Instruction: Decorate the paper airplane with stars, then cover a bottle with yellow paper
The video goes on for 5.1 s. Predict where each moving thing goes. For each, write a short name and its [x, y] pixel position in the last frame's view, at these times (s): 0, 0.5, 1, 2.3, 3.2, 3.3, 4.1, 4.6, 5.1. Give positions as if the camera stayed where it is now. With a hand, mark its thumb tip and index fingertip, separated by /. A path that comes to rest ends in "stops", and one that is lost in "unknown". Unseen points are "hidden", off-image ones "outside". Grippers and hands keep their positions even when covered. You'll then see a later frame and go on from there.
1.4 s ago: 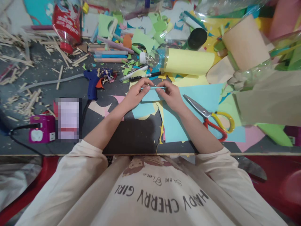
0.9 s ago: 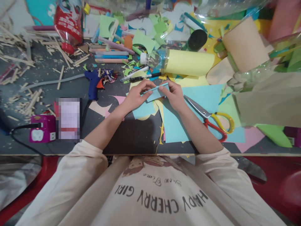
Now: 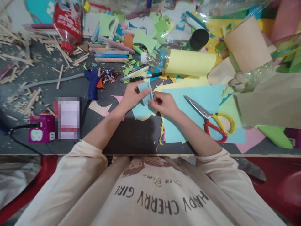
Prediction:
folded light blue paper strip: [146, 92] [147, 93] [148, 92] [151, 93] [158, 83] [160, 82] [161, 79] [161, 80] [156, 87]
dark blue hot glue gun: [95, 79] [95, 79] [95, 79] [95, 79] [95, 77] [93, 72] [126, 83] [129, 84] [124, 78]
left hand: [153, 90]/[141, 94] [153, 92]/[144, 96] [155, 92]/[146, 95] [155, 94]/[152, 90] [101, 89]/[89, 83] [99, 85]/[90, 80] [125, 95]/[121, 82] [126, 95]/[123, 85] [123, 90]/[118, 77]
right hand: [148, 101]/[158, 103] [142, 105]/[157, 104] [146, 100]/[155, 102] [148, 97]/[156, 99] [157, 85]/[162, 89] [158, 83]/[163, 88] [160, 81]/[165, 86] [159, 81]/[165, 87] [153, 89]/[160, 93]

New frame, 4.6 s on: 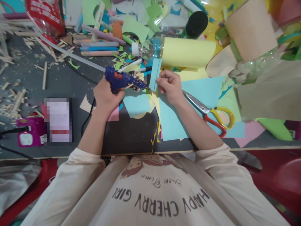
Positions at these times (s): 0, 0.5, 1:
folded light blue paper strip: [155, 75] [150, 82] [147, 87]
dark blue hot glue gun: [121, 80] [115, 74] [110, 70]
left hand: [120, 93]/[116, 82] [115, 88]/[109, 73] [112, 86]/[106, 72]
right hand: [153, 76]/[160, 82] [146, 85]/[155, 89] [147, 92]/[154, 92]

